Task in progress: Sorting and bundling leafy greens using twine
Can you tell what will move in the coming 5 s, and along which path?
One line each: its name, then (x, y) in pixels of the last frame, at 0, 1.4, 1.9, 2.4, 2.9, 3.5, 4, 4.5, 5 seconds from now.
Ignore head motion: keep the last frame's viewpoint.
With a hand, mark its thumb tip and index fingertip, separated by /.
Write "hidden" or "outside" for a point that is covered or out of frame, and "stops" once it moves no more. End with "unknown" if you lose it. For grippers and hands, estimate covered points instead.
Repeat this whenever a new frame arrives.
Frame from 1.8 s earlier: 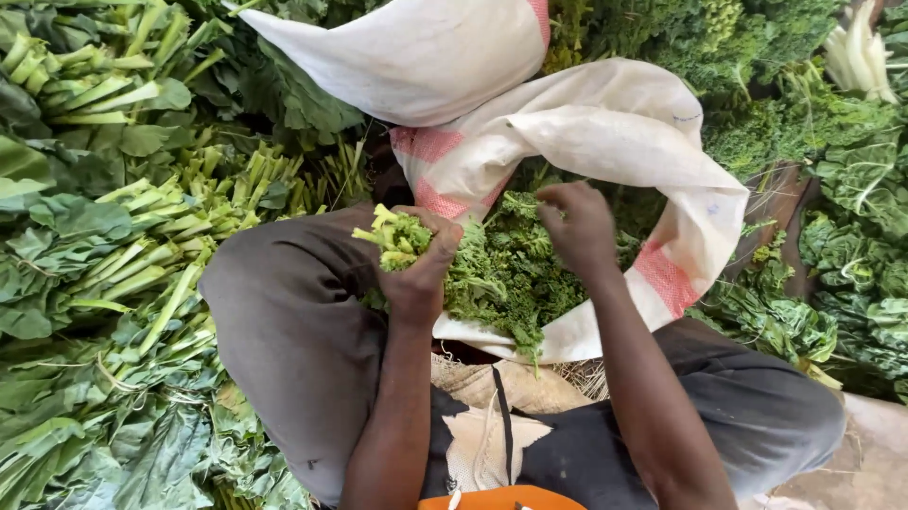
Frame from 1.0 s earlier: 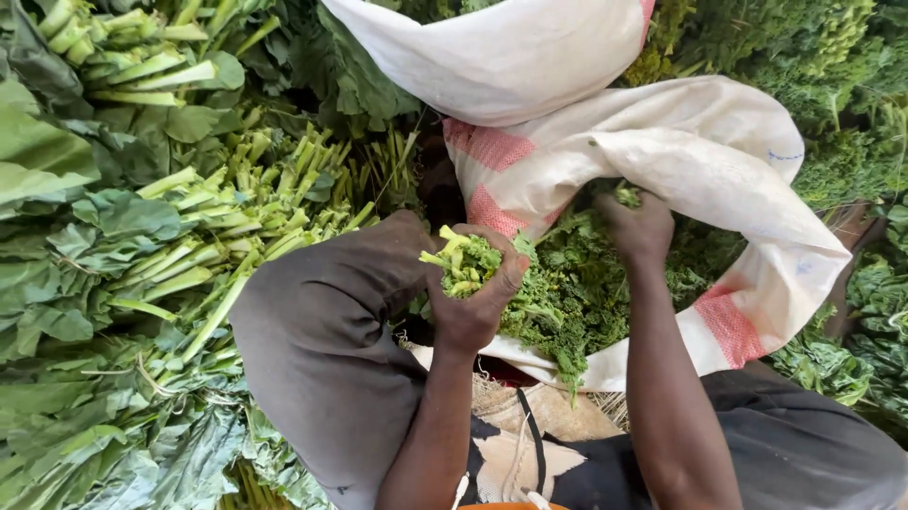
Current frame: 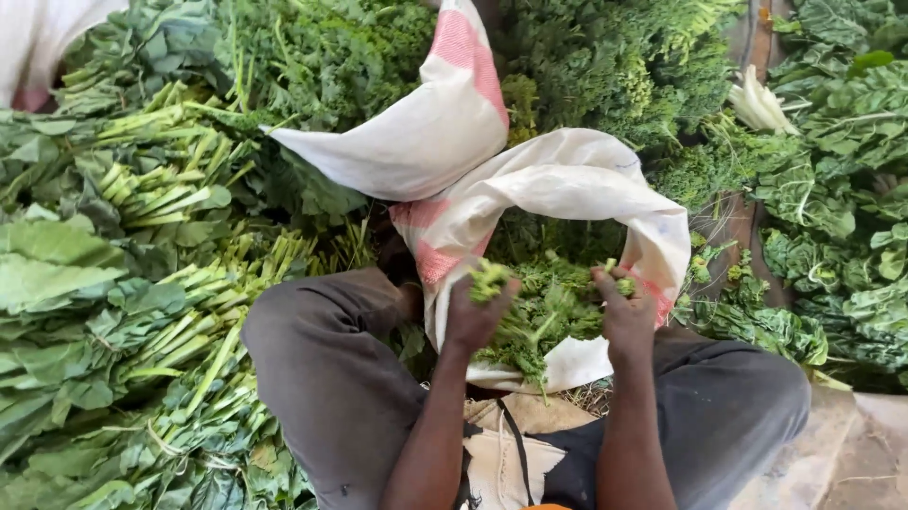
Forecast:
bunch of curly kale: (491, 286) (514, 314) (495, 292) (474, 284) (499, 289) (489, 291) (506, 289) (508, 288) (526, 297)
handful of curly kale stems: (610, 283) (565, 297) (566, 250) (552, 240) (586, 258) (605, 255) (611, 283) (563, 287) (582, 276)
left hand: (520, 286)/(511, 274) (537, 284)/(504, 275) (504, 299)/(474, 273) (487, 287)/(461, 271) (520, 285)/(506, 272) (503, 288)/(484, 276) (524, 279)/(492, 266) (536, 281)/(509, 263) (537, 312)/(532, 271)
right hand: (594, 273)/(592, 272) (544, 292)/(547, 278) (550, 254)/(562, 239) (553, 253)/(554, 235) (557, 253)/(562, 241) (594, 239)/(603, 240) (581, 276)/(585, 267) (542, 285)/(541, 268) (555, 271)/(564, 251)

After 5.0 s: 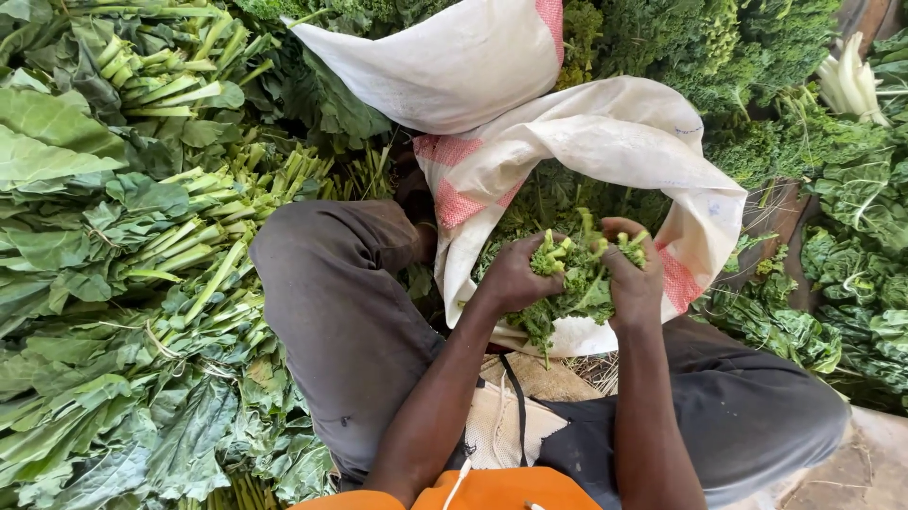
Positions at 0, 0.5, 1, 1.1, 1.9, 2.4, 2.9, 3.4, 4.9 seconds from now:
bunch of curly kale: (553, 266) (556, 263) (548, 268) (552, 272) (566, 273) (548, 260) (561, 274) (527, 277) (481, 136)
handful of curly kale stems: (621, 255) (626, 260) (647, 255) (620, 265) (624, 268) (599, 284) hidden hidden hidden
left hand: (562, 284)/(565, 240) (574, 278)/(565, 251) (558, 273)/(519, 239) (566, 285)/(529, 245) (571, 295)/(564, 266) (566, 270)/(531, 239) (616, 302)/(569, 254) (560, 260)/(547, 236) (504, 170)/(508, 112)
right hand: (594, 244)/(607, 224) (602, 238)/(628, 225) (616, 241)/(619, 231) (596, 252)/(596, 241) (593, 248)/(604, 252) (551, 287)/(573, 276) (615, 232)/(621, 203) (512, 330)/(541, 261) (622, 252)/(653, 252)

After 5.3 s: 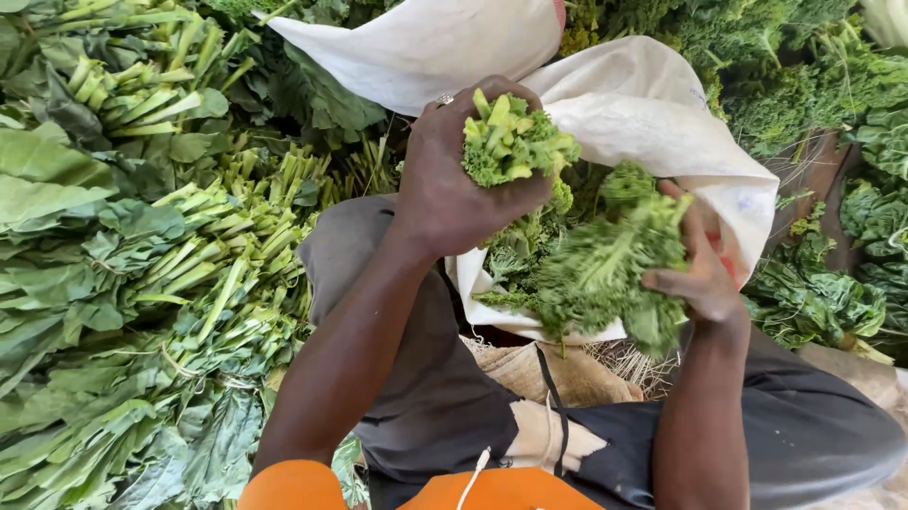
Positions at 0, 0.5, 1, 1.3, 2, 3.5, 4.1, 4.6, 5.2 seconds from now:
bunch of curly kale: (514, 142) (498, 148) (482, 156) (492, 162) (491, 166) (475, 180) (481, 175) (479, 171) (467, 171)
left hand: (540, 182)/(539, 119) (528, 174)/(522, 121) (504, 190)/(498, 128) (511, 201)/(504, 142) (503, 206)/(499, 144) (502, 212)/(486, 150) (505, 215)/(491, 144) (511, 212)/(490, 138) (502, 212)/(483, 146)
right hand: (645, 278)/(664, 186) (595, 214)/(609, 211) (560, 247)/(601, 226) (572, 248)/(588, 227) (597, 260)/(591, 252) (634, 205)/(637, 215) (568, 244)/(569, 251) (599, 251)/(591, 248) (553, 242)/(576, 254)

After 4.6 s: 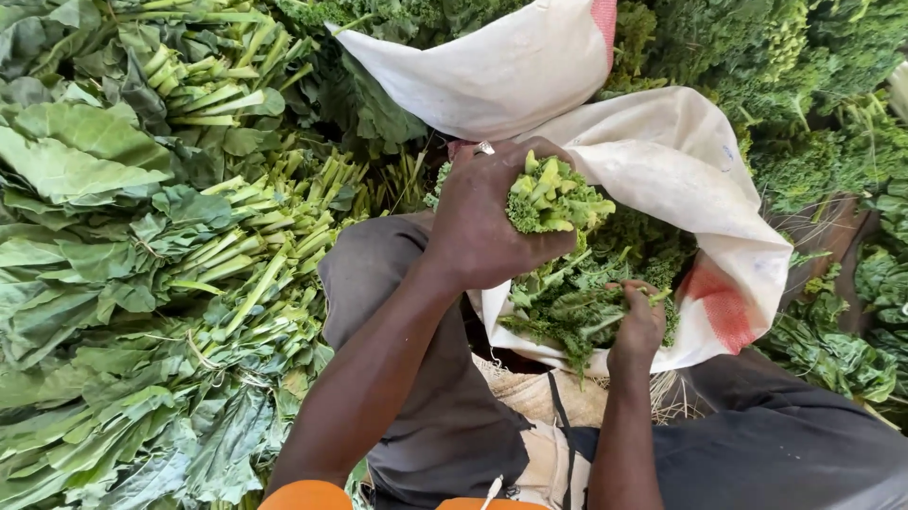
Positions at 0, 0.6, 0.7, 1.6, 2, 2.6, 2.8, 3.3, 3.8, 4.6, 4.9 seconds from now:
bunch of curly kale: (555, 198) (544, 197) (548, 200) (569, 205) (544, 204) (641, 238) (658, 255) (615, 248) (663, 280) (737, 228) (714, 241)
left hand: (581, 240)/(570, 170) (572, 240)/(563, 176) (574, 240)/(564, 180) (584, 248)/(584, 186) (559, 249)/(568, 185) (630, 284)/(645, 200) (643, 308)/(665, 217) (629, 303)/(642, 246) (693, 355)/(720, 259) (680, 268)/(692, 167) (750, 344)/(723, 185)
right hand: (627, 286)/(620, 283) (581, 273)/(600, 287) (595, 257)/(601, 265) (629, 262)/(636, 267) (599, 254)/(613, 257) (654, 244)/(669, 244) (744, 291)/(701, 215) (803, 359)/(783, 167) (595, 315)/(654, 218) (678, 291)/(706, 213) (632, 299)/(696, 228)

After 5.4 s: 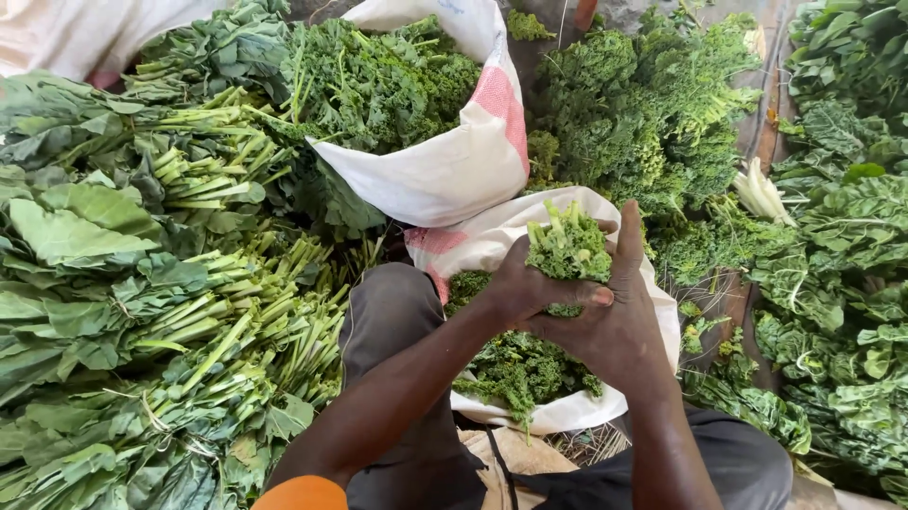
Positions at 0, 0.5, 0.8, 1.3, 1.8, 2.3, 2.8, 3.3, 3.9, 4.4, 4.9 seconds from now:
bunch of curly kale: (569, 248) (578, 263) (614, 235) (522, 204) (461, 206) (463, 221) (516, 311) (527, 324) (513, 267) (422, 222) (450, 241)
left hand: (620, 297)/(597, 224) (597, 317)/(600, 203) (634, 290)/(604, 192) (558, 246)/(537, 182) (494, 234)/(470, 176) (485, 254)/(474, 195) (517, 360)/(529, 296) (539, 378)/(555, 247) (544, 308)/(544, 262) (387, 219)/(442, 217) (481, 263)/(461, 202)
right hand: (531, 332)/(634, 206) (553, 331)/(562, 255) (564, 280)/(593, 234) (506, 277)/(534, 181) (531, 292)/(522, 298) (569, 317)/(575, 282) (543, 328)/(540, 252) (569, 335)/(540, 265) (540, 226)/(556, 141) (500, 346)/(503, 336) (567, 344)/(588, 330)

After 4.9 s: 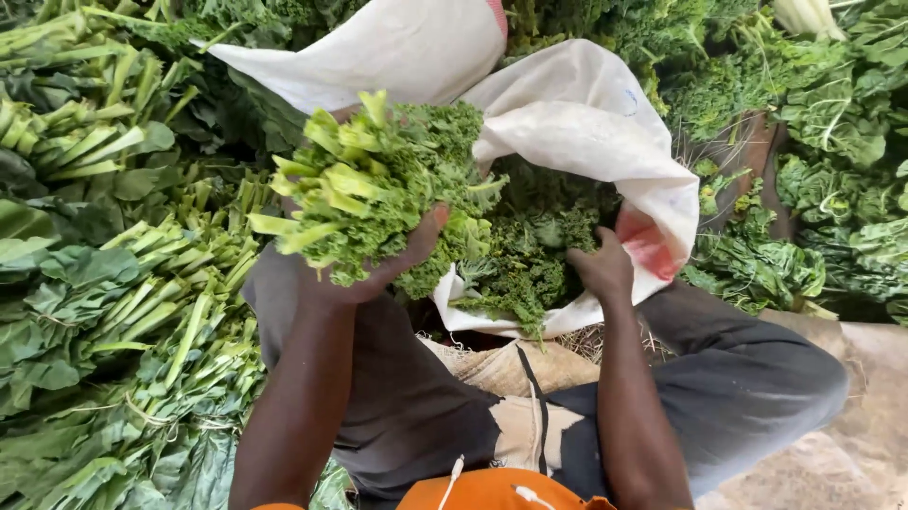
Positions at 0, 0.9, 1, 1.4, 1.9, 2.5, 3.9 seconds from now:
bunch of curly kale: (383, 191) (411, 196) (407, 196) (415, 198) (426, 198) (412, 214) (403, 315)
left hand: (433, 210)/(384, 134) (417, 220)/(434, 186) (452, 228)/(434, 186) (456, 252)/(430, 158) (461, 247)/(432, 149) (446, 255)/(432, 216) (399, 317)/(363, 261)
right hand: (567, 256)/(590, 234) (592, 237)/(600, 226) (595, 230)/(594, 221) (584, 215)/(594, 211) (563, 197)/(576, 189) (614, 217)/(613, 193) (347, 418)/(441, 211)

